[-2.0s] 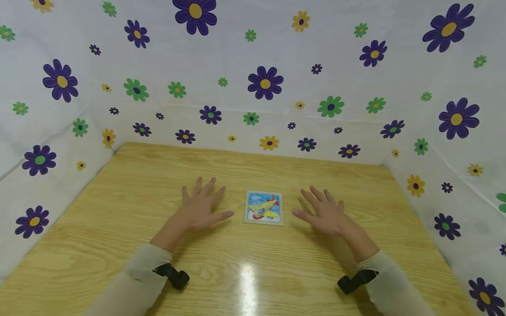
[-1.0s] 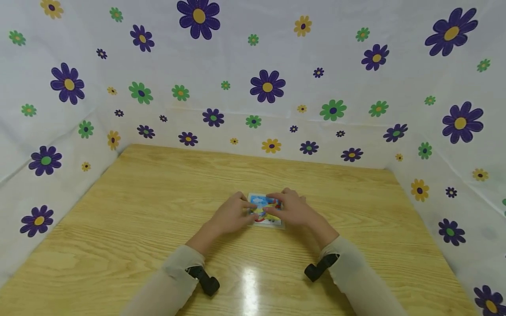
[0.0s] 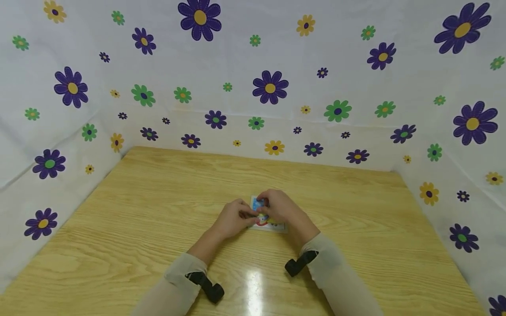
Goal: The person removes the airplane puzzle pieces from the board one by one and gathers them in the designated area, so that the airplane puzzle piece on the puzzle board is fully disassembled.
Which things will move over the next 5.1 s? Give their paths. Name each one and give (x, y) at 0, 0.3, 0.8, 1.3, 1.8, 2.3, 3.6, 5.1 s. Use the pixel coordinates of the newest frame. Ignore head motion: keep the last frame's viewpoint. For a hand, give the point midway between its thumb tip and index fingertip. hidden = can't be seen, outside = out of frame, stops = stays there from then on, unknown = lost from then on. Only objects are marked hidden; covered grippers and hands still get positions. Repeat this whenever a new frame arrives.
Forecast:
blue corner puzzle piece with white cloud: (258, 204) (258, 204) (258, 205) (258, 203) (262, 204) (282, 205) (293, 206) (296, 206)
right hand: (259, 203) (259, 203) (259, 207) (258, 202) (265, 198) (286, 199) (294, 199) (261, 202)

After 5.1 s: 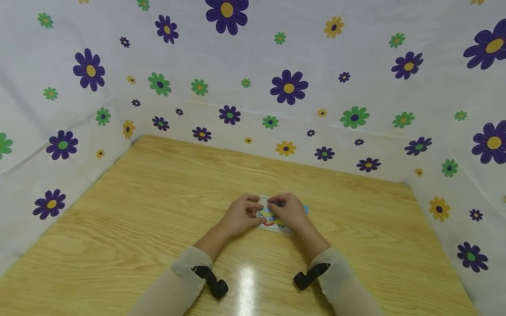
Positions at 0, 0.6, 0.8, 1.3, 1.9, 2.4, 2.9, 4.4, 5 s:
blue sky edge puzzle piece: (274, 205) (276, 204) (276, 204) (280, 204) (295, 207) (315, 209) (319, 211) stops
right hand: (268, 202) (276, 198) (277, 199) (282, 198) (300, 201) (317, 203) (320, 205) (312, 200) (288, 198)

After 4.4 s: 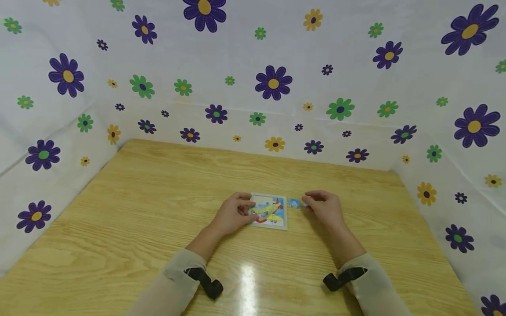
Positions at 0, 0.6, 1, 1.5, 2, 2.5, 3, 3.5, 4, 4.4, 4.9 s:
corner puzzle piece with red airplane tail: (279, 203) (279, 203) (278, 202) (279, 202) (280, 202) (281, 199) (287, 203) (306, 199) (324, 202) (331, 206) (332, 206)
right hand: (304, 194) (280, 194) (273, 196) (271, 200) (273, 203) (277, 197) (290, 198) (309, 194) (325, 197) (331, 201) (331, 204)

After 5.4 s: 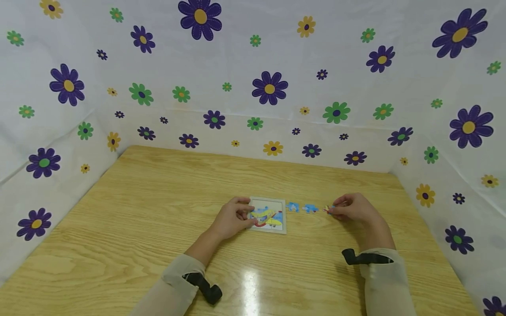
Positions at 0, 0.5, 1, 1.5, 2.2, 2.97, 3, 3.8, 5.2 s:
right hand: (330, 207) (322, 199) (309, 199) (296, 201) (280, 205) (263, 207) (263, 207) (259, 210) (272, 210)

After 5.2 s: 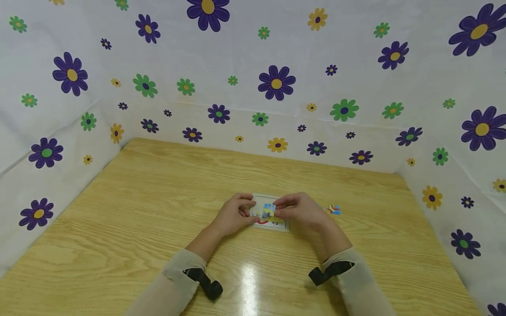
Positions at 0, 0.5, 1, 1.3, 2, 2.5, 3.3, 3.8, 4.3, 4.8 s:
blue edge puzzle piece with yellow wingtip: (270, 210) (287, 209) (298, 209) (298, 212) (295, 215) (295, 216) hidden hidden hidden hidden
right hand: (274, 208) (291, 207) (302, 207) (302, 210) (299, 211) (299, 210) (285, 209) (275, 209) (269, 206) (270, 205)

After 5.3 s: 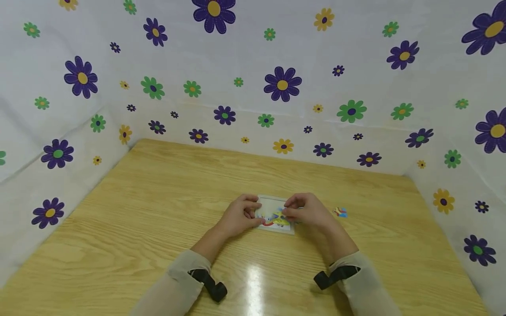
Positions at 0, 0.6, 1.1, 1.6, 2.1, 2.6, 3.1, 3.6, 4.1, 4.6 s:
puzzle piece with yellow airplane fuselage: (280, 213) (292, 214) (308, 215) (316, 217) (318, 219) (320, 219) (318, 219) (318, 220) hidden hidden
right hand: (283, 208) (295, 208) (312, 209) (320, 212) (323, 214) (322, 215) (322, 215) (320, 212) (303, 211) (288, 211)

